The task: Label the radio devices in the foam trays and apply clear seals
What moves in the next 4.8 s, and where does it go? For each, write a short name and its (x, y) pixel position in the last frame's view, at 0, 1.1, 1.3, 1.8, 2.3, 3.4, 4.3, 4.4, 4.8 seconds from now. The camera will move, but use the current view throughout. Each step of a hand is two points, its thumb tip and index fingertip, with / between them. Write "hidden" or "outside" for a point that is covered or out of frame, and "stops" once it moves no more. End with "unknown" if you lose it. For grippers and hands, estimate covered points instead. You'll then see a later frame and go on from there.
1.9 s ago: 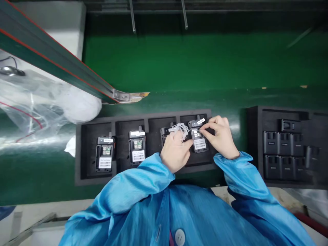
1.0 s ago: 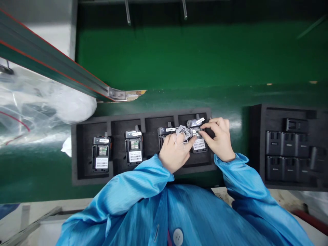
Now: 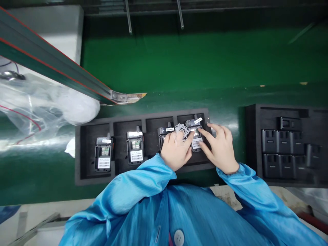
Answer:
bunch of clear seals: (181, 131) (149, 148) (143, 160) (132, 174) (136, 173) (150, 144) (151, 143) (151, 143) (151, 139)
clear seal ring: hidden hidden hidden (145, 171) (151, 170) (166, 142) stops
left hand: (189, 146)/(193, 132) (149, 167)/(154, 166) (136, 180)/(141, 179) (125, 195)/(132, 192) (127, 187)/(143, 172) (159, 160)/(164, 150) (162, 158)/(165, 145) (162, 158)/(165, 145) (164, 154)/(164, 140)
right hand: (202, 142)/(200, 130) (197, 149)/(194, 141) (179, 159)/(174, 153) (147, 170)/(148, 171) (155, 172)/(155, 170) (171, 139)/(172, 139) (176, 146)/(173, 140) (177, 151)/(172, 146) (175, 150)/(172, 141)

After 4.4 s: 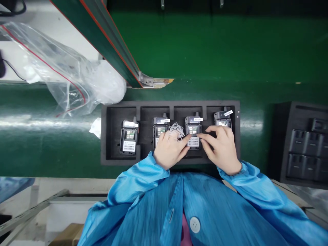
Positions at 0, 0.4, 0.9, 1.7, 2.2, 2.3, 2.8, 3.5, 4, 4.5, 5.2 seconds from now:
bunch of clear seals: (176, 131) (177, 126) (176, 131) (157, 162) (148, 156) (137, 152) (137, 138) (144, 138) (145, 138) (144, 138) (143, 132)
clear seal ring: hidden hidden hidden (163, 161) (166, 152) (165, 149) (161, 133) stops
left hand: (188, 147)/(191, 134) (190, 143)/(191, 129) (192, 147)/(194, 138) (151, 189)/(157, 188) (142, 157)/(156, 150) (132, 154)/(146, 151) (152, 152)/(156, 141) (161, 151)/(159, 136) (160, 151)/(159, 137) (160, 151)/(159, 137) (162, 145)/(157, 129)
right hand: (204, 141)/(199, 136) (203, 139)/(199, 130) (202, 140)/(200, 131) (171, 164)/(165, 162) (173, 154)/(173, 154) (171, 148)/(173, 149) (164, 130)/(165, 131) (165, 131)/(165, 132) (165, 130)/(165, 126) (172, 144)/(167, 138) (168, 142)/(166, 129)

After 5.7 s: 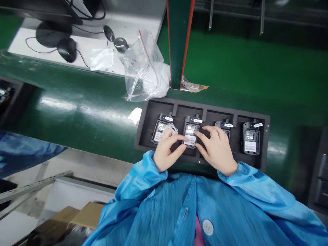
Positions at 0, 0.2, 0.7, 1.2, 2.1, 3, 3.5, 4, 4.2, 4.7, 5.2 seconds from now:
bunch of clear seals: (171, 130) (178, 143) (170, 148) (155, 144) (143, 133) (147, 133) (144, 133) (137, 133) (138, 134) (139, 134) (144, 132)
clear seal ring: hidden hidden (177, 150) (165, 144) (164, 127) stops
left hand: (186, 145)/(187, 141) (167, 150)/(173, 160) (157, 152)/(163, 163) (146, 140)/(160, 138) (156, 141)/(158, 131) (159, 141)/(161, 130) (156, 140)/(158, 130) (144, 139)/(151, 130) (145, 139)/(152, 132) (145, 140)/(152, 134) (150, 139)/(158, 130)
right hand: (199, 143)/(197, 133) (196, 144)/(192, 136) (180, 152)/(181, 153) (172, 145)/(172, 147) (169, 127)/(169, 129) (169, 126)/(171, 128) (175, 135)/(165, 130) (175, 138)/(166, 136) (172, 137)/(166, 136) (174, 137)/(166, 138) (179, 133)/(168, 132)

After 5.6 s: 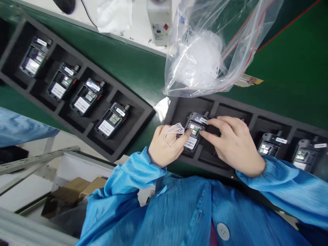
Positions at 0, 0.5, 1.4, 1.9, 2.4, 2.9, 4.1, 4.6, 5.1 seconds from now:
bunch of clear seals: (174, 131) (177, 127) (165, 133) (142, 134) (142, 134) (140, 136) hidden hidden (164, 145)
black foam tray of four radios: (247, 143) (247, 143) (247, 143) (247, 143) (246, 150) (255, 153) hidden outside outside
black foam tray of four radios: (74, 88) (74, 88) (74, 88) (74, 88) (74, 88) (74, 88) (85, 100) (87, 95) (123, 126)
small white wiping cloth: (162, 109) (162, 109) (162, 109) (162, 109) (162, 109) (162, 109) (162, 109) (162, 109) (225, 122)
left hand: (180, 139)/(190, 130) (185, 138)/(193, 126) (177, 142)/(184, 130) (166, 138)/(160, 130) (166, 138)/(158, 136) (165, 139)/(158, 140) (154, 135)/(145, 130) (132, 144)/(129, 138) (177, 162)/(173, 154)
right hand: (214, 137)/(202, 132) (214, 141)/(201, 128) (218, 141)/(199, 126) (212, 146)/(201, 131) (213, 149)/(198, 137) (255, 191)/(259, 188) unknown

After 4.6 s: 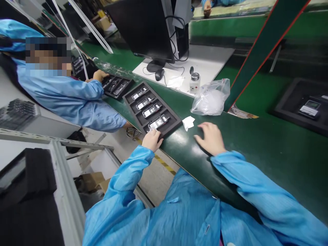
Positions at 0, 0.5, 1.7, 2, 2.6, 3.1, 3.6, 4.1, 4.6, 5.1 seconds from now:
bunch of clear seals: hidden (181, 143) (266, 193) (269, 194) (271, 196) (273, 196) (273, 197) (269, 194) (265, 192) (268, 195)
black foam tray of four radios: (150, 109) (163, 125) (229, 158) stops
small white wiping cloth: (188, 123) (228, 137) (313, 208) (299, 205) (292, 202) (302, 201) (292, 200) outside outside (289, 196)
left hand: (162, 139)/(161, 135) (188, 158)/(186, 152) (276, 214)/(278, 206) (279, 214)/(270, 206) (280, 219)/(274, 208) (283, 220)/(275, 209) (283, 219)/(274, 210) (279, 219)/(273, 207) (279, 218)/(271, 207) (279, 219)/(273, 208)
right hand: (200, 134)/(203, 127) (227, 136)/(227, 135) (302, 202)/(301, 201) (295, 202)/(292, 200) (295, 199)/(292, 201) (310, 202)/(304, 202) (300, 201)/(291, 200) outside outside/(326, 216) (296, 202)/(292, 202)

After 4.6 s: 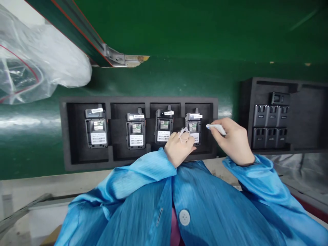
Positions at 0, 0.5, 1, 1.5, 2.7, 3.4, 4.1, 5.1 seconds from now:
bunch of clear seals: (183, 134) (186, 134) (147, 133) (159, 133) (163, 131) (119, 137) (135, 141) (71, 142)
small white wiping cloth: (216, 128) (194, 127) (182, 128) (165, 127) (164, 129) (142, 130) (139, 125) (111, 125)
left hand: (194, 147)/(189, 143) (195, 146)/(190, 143) (167, 146)/(164, 137) (169, 144)/(164, 143) (172, 144)/(168, 140) (138, 150)/(133, 135) (141, 150)/(142, 147) (109, 142)/(79, 128)
right hand: (213, 128)/(212, 127) (198, 129)/(197, 130) (180, 127)/(179, 125) (167, 124)/(167, 126) (169, 126)/(169, 129) (140, 129)/(140, 129) (139, 124)/(141, 127) (108, 128)/(109, 125)

